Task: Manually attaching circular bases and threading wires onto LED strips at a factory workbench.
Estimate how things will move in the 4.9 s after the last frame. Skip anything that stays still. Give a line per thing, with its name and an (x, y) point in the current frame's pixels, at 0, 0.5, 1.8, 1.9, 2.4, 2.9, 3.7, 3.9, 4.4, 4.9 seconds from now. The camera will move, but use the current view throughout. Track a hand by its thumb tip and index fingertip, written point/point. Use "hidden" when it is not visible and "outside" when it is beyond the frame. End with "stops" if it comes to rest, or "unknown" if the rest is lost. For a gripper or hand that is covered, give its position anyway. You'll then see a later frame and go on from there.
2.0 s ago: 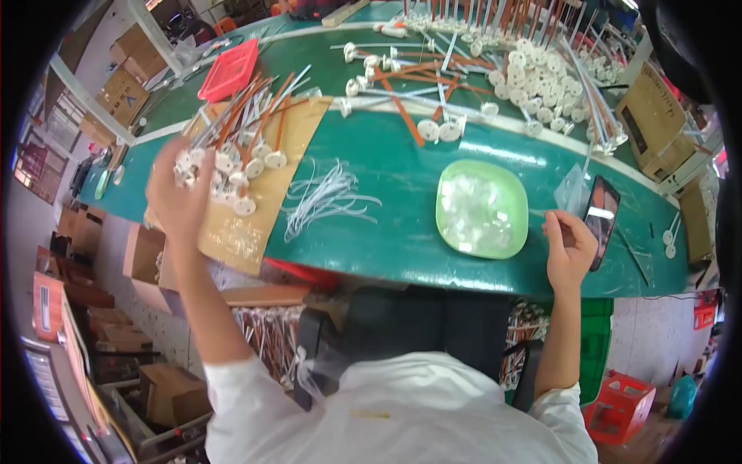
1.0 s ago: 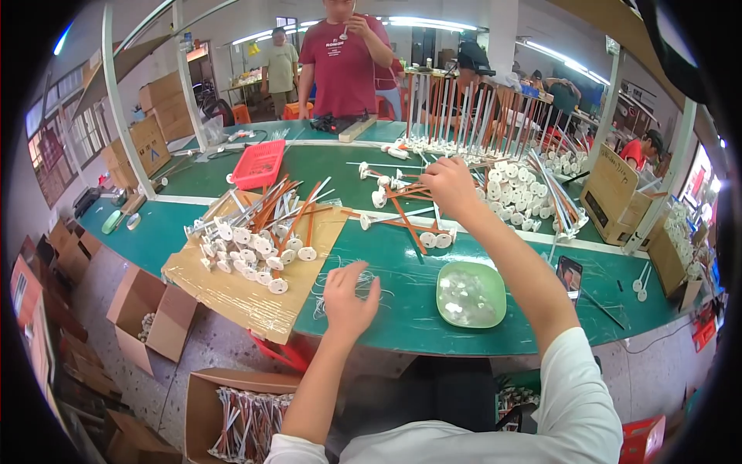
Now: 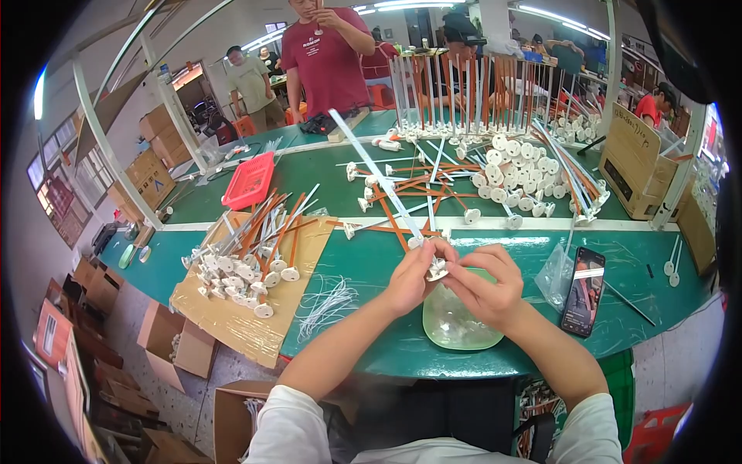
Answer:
LED strip with round white base: (383, 186) (415, 176) (519, 191) (542, 211) (508, 188) (517, 208) (463, 203) (466, 201) (491, 188) (518, 188)
left hand: (430, 241)/(454, 259) (452, 266)/(457, 236) (444, 266)/(445, 240) (446, 267)/(447, 242) (440, 260)/(440, 236) (434, 261)/(440, 241) (456, 267)/(450, 240) (457, 267)/(450, 241) (447, 267)/(445, 242) (443, 269)/(442, 245)
right hand: (457, 278)/(456, 263) (470, 262)/(468, 248) (450, 268)/(454, 256) (451, 271)/(453, 263) (527, 217)/(522, 210) (460, 251)/(457, 251) (462, 252)/(459, 251) (464, 255)/(464, 250) (457, 265)/(457, 254) (445, 264)/(446, 252)

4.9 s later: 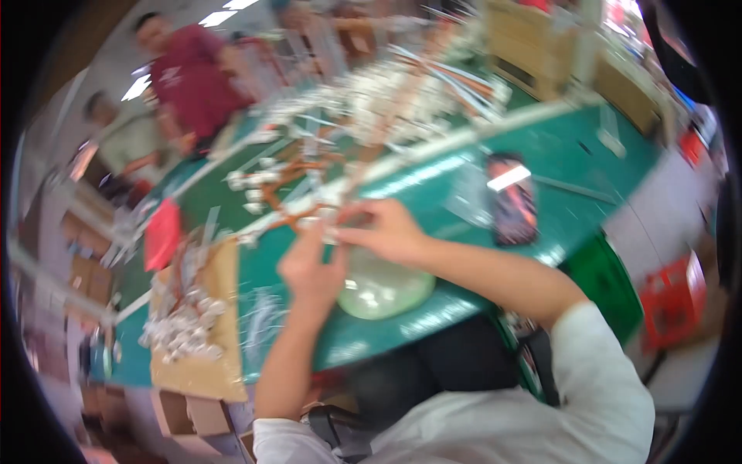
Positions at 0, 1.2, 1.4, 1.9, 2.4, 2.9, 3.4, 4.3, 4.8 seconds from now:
LED strip with round white base: (386, 125) (265, 169) (268, 176) (263, 195) (255, 193) (256, 188) (256, 190) (268, 249) (258, 253)
left hand: (345, 241)/(330, 219) (335, 216)/(331, 198) (328, 221)/(332, 201) (308, 218)/(321, 208) (324, 219)/(329, 208) (334, 223)/(337, 206) (335, 224)/(337, 209) (334, 242)/(318, 204) (339, 245)/(324, 207)
right hand: (342, 235)/(341, 223) (399, 264)/(386, 256) (405, 271)/(391, 264) (406, 278)/(397, 273) (407, 283)/(398, 276) (402, 279)/(394, 276) (392, 275)/(383, 270) (354, 231)/(347, 225) (356, 228)/(354, 223)

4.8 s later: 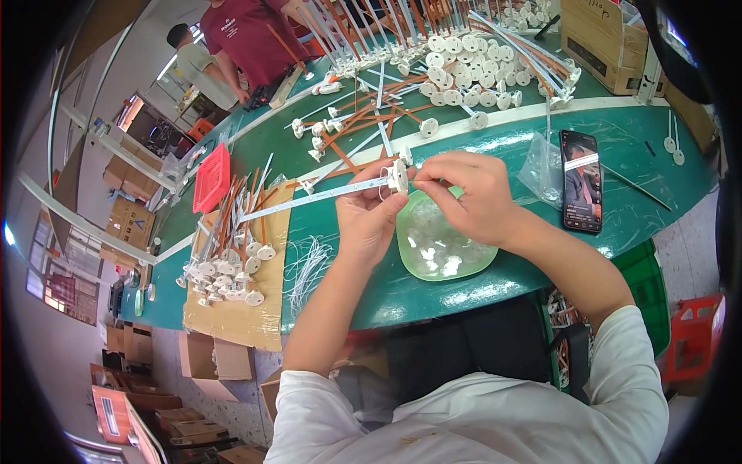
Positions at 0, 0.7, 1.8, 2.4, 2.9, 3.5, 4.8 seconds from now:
LED strip with round white base: (318, 197) (315, 195) (327, 196) (326, 205) (329, 196) (323, 184) (305, 173)
left hand: (407, 199)/(394, 157) (409, 200)/(394, 158) (397, 195)/(381, 159) (398, 196)/(378, 169) (390, 191)/(372, 163) (382, 206)/(363, 171) (407, 183)/(394, 162)
right hand: (428, 183)/(427, 177) (428, 182)/(428, 177) (419, 188)/(420, 180) (420, 183)/(419, 179) (417, 186)/(417, 181) (413, 199)/(417, 191) (592, 191)/(581, 176)

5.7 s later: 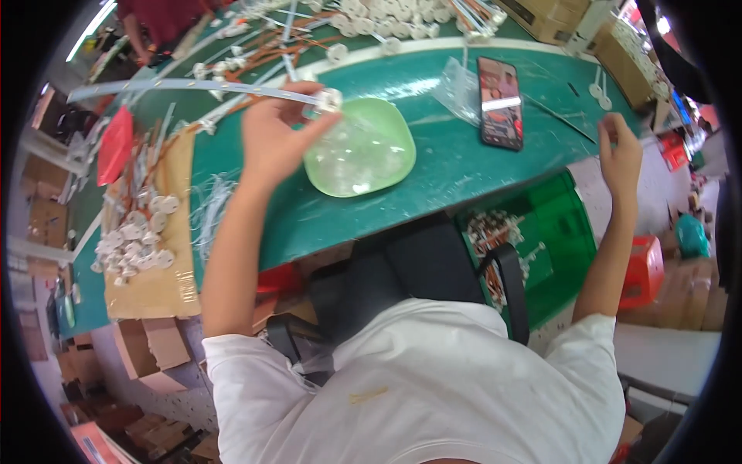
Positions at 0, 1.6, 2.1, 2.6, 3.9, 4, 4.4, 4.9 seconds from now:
LED strip with round white base: (199, 86) (117, 207) (116, 184) hidden hidden hidden hidden hidden
LED strip with round white base: hidden (251, 90) (251, 90) (259, 87) (284, 186) (263, 203) (260, 198) (257, 194)
left hand: (337, 112)/(322, 87) (113, 248)/(104, 228) (112, 223)/(107, 210) (232, 138)/(223, 128) (349, 327)/(331, 300) (343, 319)/(336, 299) (341, 306)/(346, 295) (356, 303)/(356, 284)
right hand: (605, 121)/(606, 116) (431, 101)/(436, 105) (434, 130)/(432, 131) (434, 140)/(427, 138) (328, 295)/(326, 294) (330, 295)/(329, 292) (337, 295)/(341, 294) (341, 292)/(340, 289)

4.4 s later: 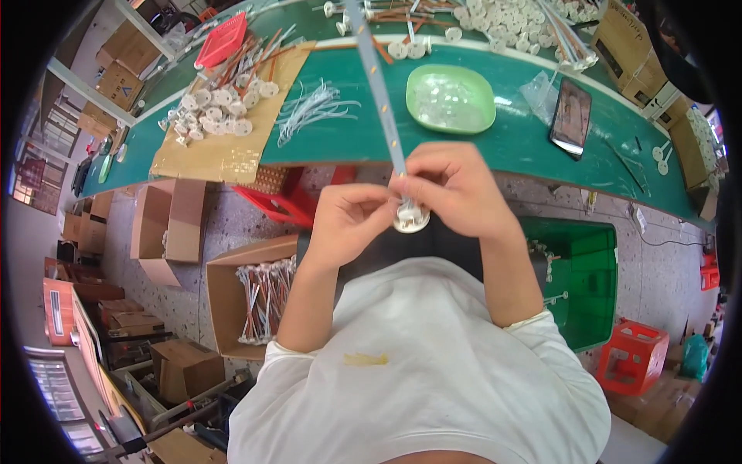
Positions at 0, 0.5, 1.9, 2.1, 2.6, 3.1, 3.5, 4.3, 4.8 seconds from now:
LED strip with round white base: (377, 87) (368, 93) (394, 112) (396, 107) (271, 183) (262, 186) stops
left hand: (395, 207)/(404, 199) (404, 221)/(411, 204) (417, 190)/(441, 185) (421, 198)/(442, 185) (378, 237)/(376, 198) (365, 226)/(362, 193) (372, 227)/(366, 194) (378, 231)/(371, 196) (363, 228)/(356, 195)
right hand: (402, 185)/(404, 190) (400, 197)/(400, 196) (452, 200)/(453, 186) (449, 203)/(450, 190) (453, 124)/(448, 108) (454, 112)/(452, 106) (467, 98)/(468, 96) (472, 95)/(475, 86) (466, 131)/(460, 124)

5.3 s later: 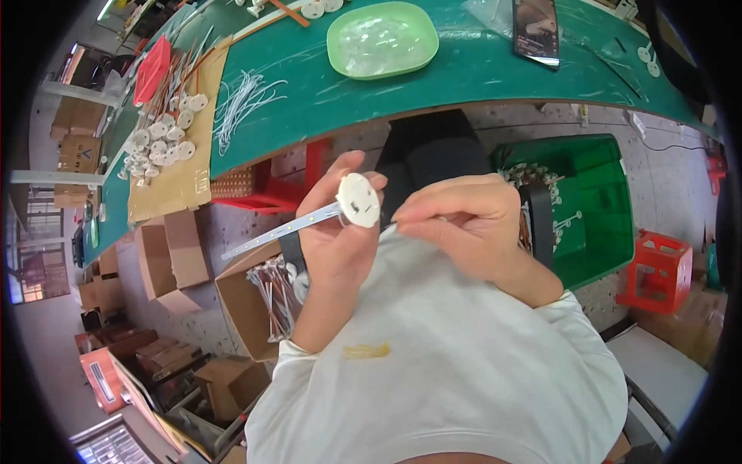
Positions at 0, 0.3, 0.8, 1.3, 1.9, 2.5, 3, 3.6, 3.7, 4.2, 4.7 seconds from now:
LED strip with round white base: (290, 227) (294, 229) (300, 211) (298, 204) (283, 206) (163, 226) (152, 102) hidden hidden hidden hidden
orange-backed LED strip with white base: outside outside outside outside outside outside outside outside outside outside (223, 7)
left hand: (364, 232)/(344, 167) (377, 249)/(366, 177) (388, 229)/(376, 167) (389, 247)/(379, 187) (390, 240)/(381, 180) (219, 198)/(201, 168) (161, 126)/(151, 129) (186, 120)/(169, 121) (187, 130)/(170, 129) (258, 18)/(250, 12) (203, 53)/(191, 52)
right hand: (412, 229)/(411, 218) (411, 215)/(412, 209) (413, 209)/(415, 198) (413, 227)/(417, 221) (408, 220)/(409, 206) (311, 185)/(302, 185) (452, 48)/(451, 37) (470, 50)/(467, 54) (465, 50)/(463, 54) (466, 52)/(464, 51) (459, 43)/(454, 39)

